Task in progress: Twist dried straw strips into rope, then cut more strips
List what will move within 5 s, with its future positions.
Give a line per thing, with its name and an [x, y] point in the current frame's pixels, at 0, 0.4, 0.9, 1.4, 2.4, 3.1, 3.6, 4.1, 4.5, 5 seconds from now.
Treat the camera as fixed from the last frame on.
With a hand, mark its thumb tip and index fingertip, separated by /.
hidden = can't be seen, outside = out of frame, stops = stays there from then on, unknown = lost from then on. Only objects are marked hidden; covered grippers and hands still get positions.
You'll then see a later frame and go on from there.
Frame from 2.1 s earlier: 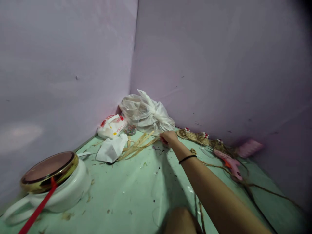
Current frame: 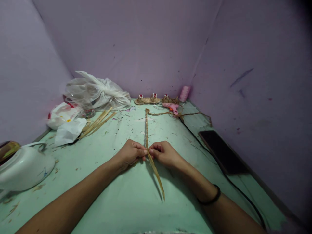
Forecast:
dried straw strip: hidden hidden [161, 187] [142, 193] [130, 197] [129, 198] [125, 195] [122, 192] [122, 200] [127, 198]
left hand: [148, 152]/[147, 157] [148, 154]/[145, 159] [147, 152]/[146, 155] [148, 152]/[147, 157] [145, 156]/[143, 163] [144, 154]/[144, 160] [152, 162]/[153, 160] [150, 156]/[147, 159] stops
right hand: [150, 152]/[149, 157] [150, 153]/[152, 159] [146, 152]/[150, 153] [147, 151]/[150, 155] [147, 154]/[149, 156] [148, 155]/[148, 154] [148, 153]/[151, 152] [149, 156]/[150, 151] [152, 155]/[151, 156] [151, 162]/[151, 169]

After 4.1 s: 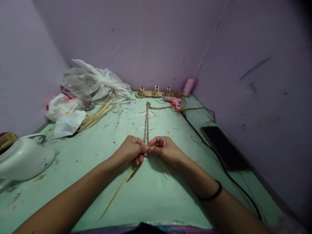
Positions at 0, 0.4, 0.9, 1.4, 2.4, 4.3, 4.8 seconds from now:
twisted straw rope: [148, 123] [148, 124] [148, 126] [146, 124] [147, 124] [148, 143] [145, 134]
dried straw strip: [121, 185] [121, 192] [126, 191] [128, 190] [165, 185] hidden hidden
dried straw strip: hidden hidden hidden hidden hidden [103, 119] [124, 126]
left hand: [150, 150]/[147, 153] [148, 150]/[147, 155] [149, 150]/[148, 154] [149, 150]/[147, 153] [148, 154]/[143, 162] [151, 150]/[148, 155] unknown
right hand: [149, 150]/[150, 146] [151, 150]/[151, 150] [151, 157]/[150, 163] [149, 149]/[149, 149] [148, 152]/[149, 152] [112, 108]/[112, 107] unknown

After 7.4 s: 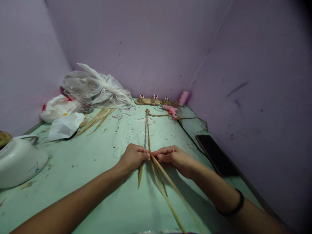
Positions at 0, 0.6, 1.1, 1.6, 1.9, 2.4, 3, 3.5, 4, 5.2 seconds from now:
dried straw strip: [176, 190] [130, 189] [132, 198] [127, 209] [124, 204] [120, 195] hidden hidden hidden hidden
left hand: [150, 157]/[150, 158] [150, 156]/[150, 162] [148, 158]/[147, 162] [146, 161]/[144, 168] [150, 176]/[153, 171] [152, 160]/[152, 163] [148, 162]/[148, 166] [151, 162]/[150, 163] [149, 162]/[146, 167] [150, 164]/[146, 168]
right hand: [156, 159]/[152, 159] [149, 157]/[151, 160] [151, 158]/[154, 159] [148, 157]/[151, 158] [148, 157]/[151, 158] [151, 157]/[153, 156] [155, 163]/[156, 167] [155, 158]/[156, 165] [150, 160]/[153, 162] [150, 163]/[151, 162]

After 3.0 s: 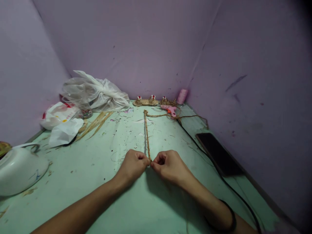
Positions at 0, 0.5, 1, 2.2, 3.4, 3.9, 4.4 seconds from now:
left hand: [146, 164]/[145, 169] [148, 164]/[146, 165] [146, 164]/[143, 170] [147, 166]/[143, 170] [148, 164]/[148, 168] [147, 166]/[146, 170] [144, 167]/[140, 174]
right hand: [153, 165]/[154, 169] [151, 161]/[153, 167] [147, 162]/[150, 164] [147, 165]/[149, 164] [151, 171]/[151, 177] [147, 155]/[150, 156] [146, 163]/[149, 166]

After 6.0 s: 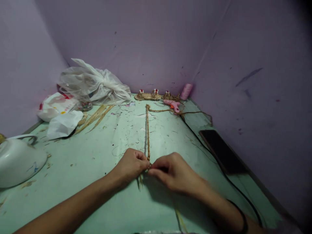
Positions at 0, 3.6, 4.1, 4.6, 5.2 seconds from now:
twisted straw rope: [148, 133] hidden hidden [119, 104] [131, 104]

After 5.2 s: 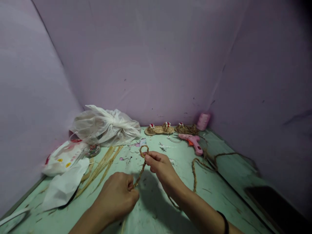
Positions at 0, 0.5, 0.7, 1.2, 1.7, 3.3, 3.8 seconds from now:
twisted straw rope: [144, 156] [135, 181] [133, 180] [136, 184] [146, 165] [162, 147] [162, 148]
left hand: [129, 193]/[126, 196] [125, 172]/[125, 178] [125, 171]/[126, 177] [128, 172]/[128, 177] [140, 174]/[138, 178] [159, 150]/[158, 150] [159, 151]/[158, 154]
right hand: [145, 157]/[143, 160] [139, 184]/[137, 185] [134, 181]/[136, 174] [137, 191]/[139, 192] [152, 164]/[151, 168] [164, 144]/[164, 148] [166, 150]/[165, 144]

